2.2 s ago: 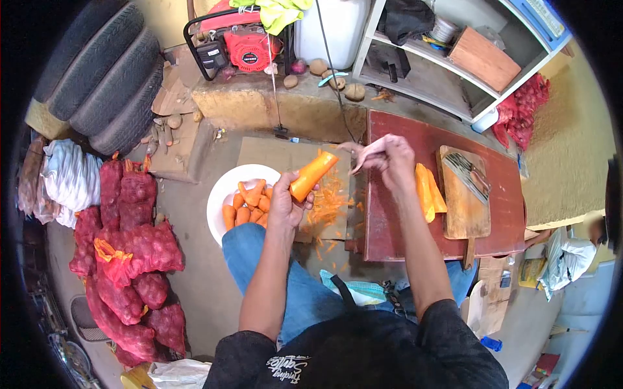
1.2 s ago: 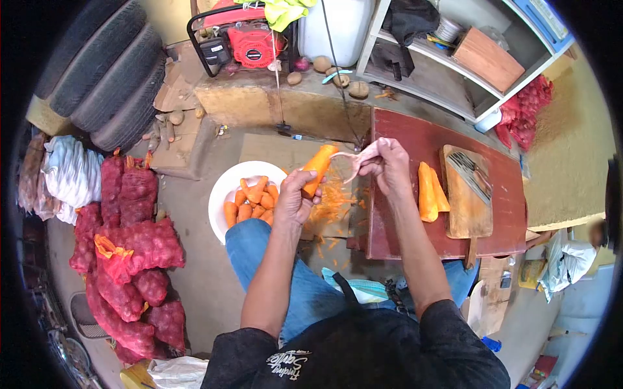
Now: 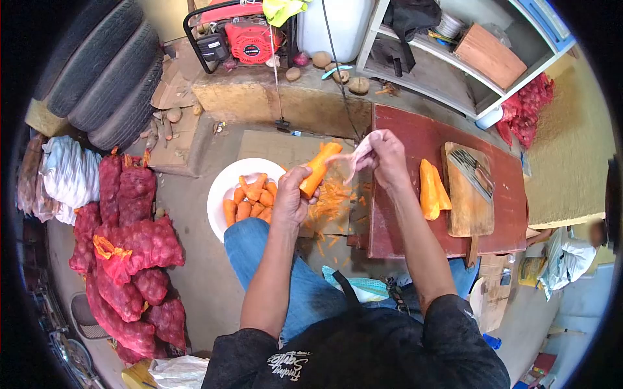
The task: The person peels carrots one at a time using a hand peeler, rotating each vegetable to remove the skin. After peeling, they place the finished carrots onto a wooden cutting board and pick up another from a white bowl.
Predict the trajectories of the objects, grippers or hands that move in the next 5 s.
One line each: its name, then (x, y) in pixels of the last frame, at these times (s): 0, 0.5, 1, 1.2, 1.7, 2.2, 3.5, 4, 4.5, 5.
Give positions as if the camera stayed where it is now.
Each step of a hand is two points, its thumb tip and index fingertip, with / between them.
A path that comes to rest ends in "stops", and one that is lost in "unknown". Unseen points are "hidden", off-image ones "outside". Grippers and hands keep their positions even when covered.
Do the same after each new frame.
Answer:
pink hand peeler: (357, 154) (371, 136) (378, 127) (355, 153) (373, 145) (375, 127) (435, 197) (411, 250) (386, 240) (370, 240)
thick blunt carrot: (319, 169) (326, 170) (319, 169) (321, 168) (324, 170) (321, 173) (371, 185) (411, 200) stops
left hand: (306, 167)/(316, 169) (313, 175)/(321, 173) (304, 169)/(320, 168) (305, 167)/(324, 168) (318, 173)/(325, 167) (310, 174)/(322, 173) (376, 191)/(369, 185) (304, 166)/(297, 157) (252, 203)/(242, 195) (258, 196)/(246, 188)
right hand: (379, 132)/(369, 142) (390, 118)/(382, 124) (401, 114)/(387, 122) (374, 130)/(365, 138) (398, 131)/(389, 137) (397, 115)/(385, 121) (460, 180)/(452, 184) (431, 229)/(427, 230) (395, 218)/(396, 221) (381, 217)/(384, 221)

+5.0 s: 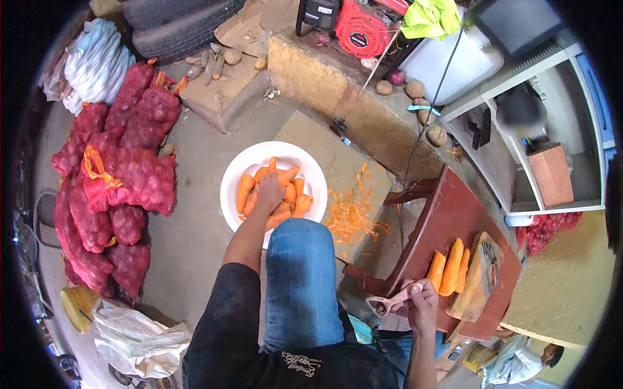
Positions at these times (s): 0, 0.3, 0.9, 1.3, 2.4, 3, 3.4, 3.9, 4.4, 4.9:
pink hand peeler: (395, 301) (394, 300) (413, 237) (412, 223) (435, 221) (442, 223) (415, 227) (408, 223) (431, 215) (421, 216)
large tapered carrot: (286, 176) (283, 173) (378, 245) (375, 236) (378, 235) (385, 237) (379, 227) (377, 233) (381, 233) (376, 227)
left hand: (285, 189)/(276, 173) (286, 183)/(276, 170) (378, 258)/(371, 230) (373, 251)/(365, 228) (372, 248)/(362, 228) (377, 243)/(366, 228) (366, 221)/(363, 225) (375, 232)/(363, 227) (370, 230)/(363, 228) (361, 220)/(365, 224)
right hand: (417, 286)/(414, 288) (416, 285)/(413, 287) (451, 225)/(440, 227) (437, 208)/(429, 211) (461, 211)/(452, 213) (464, 217)/(454, 217) (446, 215)/(437, 216) (441, 207)/(432, 209) (455, 208)/(446, 208) (444, 206)/(435, 208)

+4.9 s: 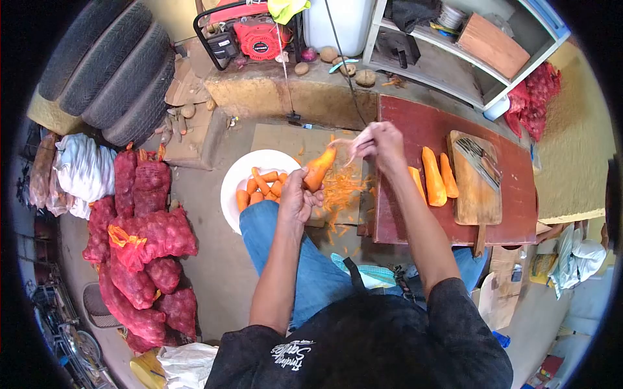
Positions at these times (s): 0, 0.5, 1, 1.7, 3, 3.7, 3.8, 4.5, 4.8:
pink hand peeler: (357, 142) (345, 150) (362, 142) (343, 157) (354, 156) (351, 158) (364, 146) (363, 140) (362, 140)
left hand: (302, 168)/(314, 171) (307, 168)/(312, 173) (303, 165)/(313, 164) (302, 164)/(313, 166) (309, 168)/(317, 167) (302, 165)/(318, 166) (306, 167)/(322, 168) (302, 171)/(309, 166) (311, 178)/(316, 172)
right hand: (371, 123)/(366, 129) (360, 128)/(358, 133) (379, 130)/(376, 136) (362, 133)/(359, 139) (372, 133)/(367, 141) (366, 140)/(362, 144) (378, 131)/(374, 134) (379, 120)/(371, 132) (375, 121)/(369, 131)

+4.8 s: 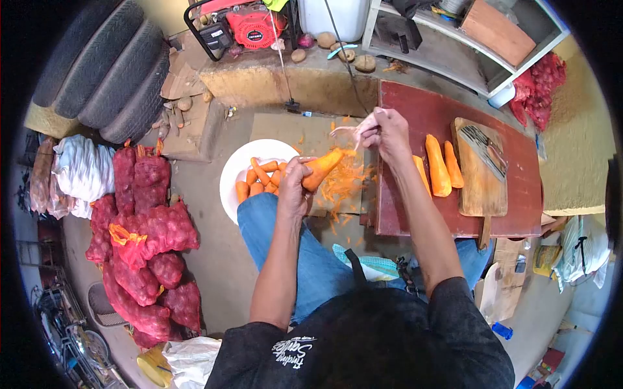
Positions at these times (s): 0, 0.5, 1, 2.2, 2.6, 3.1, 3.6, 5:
pink hand peeler: (362, 127) (361, 130) (371, 127) (354, 136) (350, 139) (351, 136) (365, 126) (363, 123)
large tapered carrot: (321, 168) (328, 166) (325, 165) (315, 159) stops
left hand: (308, 169)/(314, 162) (317, 164)/(322, 158) (307, 163)/(313, 160) (301, 154)/(310, 155) (295, 153)/(310, 153) (297, 155)/(308, 156) stops
right hand: (375, 108)/(369, 118) (376, 107)/(372, 115) (389, 108)/(378, 121) (375, 118)/(368, 124) (371, 119)/(362, 127) (370, 115)/(364, 121) (384, 110)/(376, 116) (387, 106)/(374, 116)

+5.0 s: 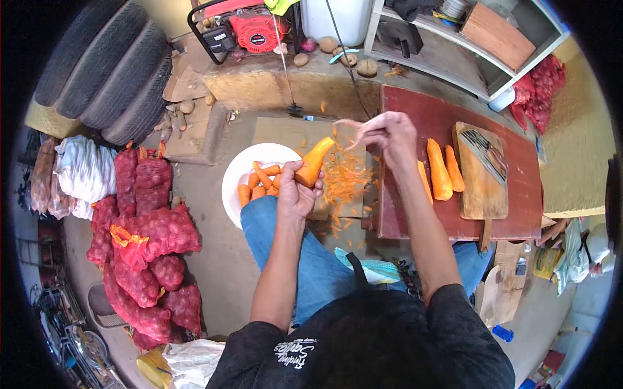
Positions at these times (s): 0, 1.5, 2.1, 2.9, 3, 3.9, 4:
pink hand peeler: (366, 127) (343, 153) (346, 151) (353, 142) (376, 130) (357, 138) (357, 135)
left hand: (300, 162)/(313, 162) (299, 157)/(319, 159) (300, 158)/(321, 160) (303, 157)/(321, 159) (299, 160)/(317, 161) (311, 154)/(321, 160) (310, 154)/(318, 161)
right hand: (389, 111)/(376, 121) (357, 131)/(352, 136) (369, 123)/(363, 129) (370, 125)/(365, 131) (393, 118)/(386, 122) (370, 119)/(367, 124) (372, 118)/(368, 123)

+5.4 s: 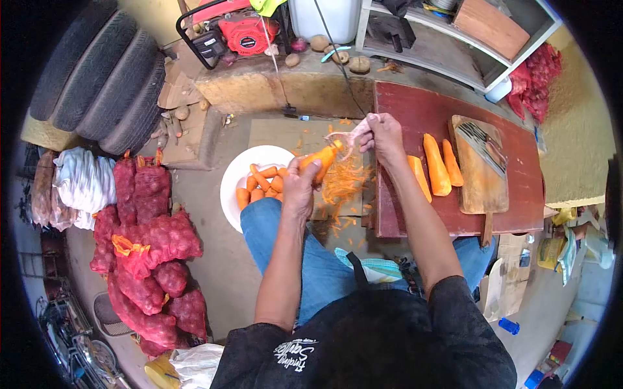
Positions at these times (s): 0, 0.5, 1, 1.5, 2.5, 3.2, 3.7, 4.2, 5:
pink hand peeler: (355, 133) (376, 117) (349, 136) (365, 124) (336, 148) (355, 145) (335, 169) (319, 184) (367, 112)
large tapered carrot: (320, 162) (305, 160) (312, 161) (317, 167) (308, 159) (304, 165) (317, 172) (312, 157) (315, 158)
left hand: (317, 160)/(315, 156) (292, 159)/(298, 161) (293, 157)/(309, 159) (298, 160)/(311, 163) (289, 156)/(307, 157) (287, 160)/(306, 165) (302, 155)/(313, 168) (308, 151)/(316, 158) (325, 174)/(320, 153)
right hand: (369, 114)/(368, 120) (397, 100)/(387, 109) (365, 117)/(362, 123) (388, 107)/(376, 118) (350, 125)/(348, 131) (374, 119)/(369, 126) (329, 165)/(332, 171) (312, 183)/(316, 189) (385, 93)/(382, 98)

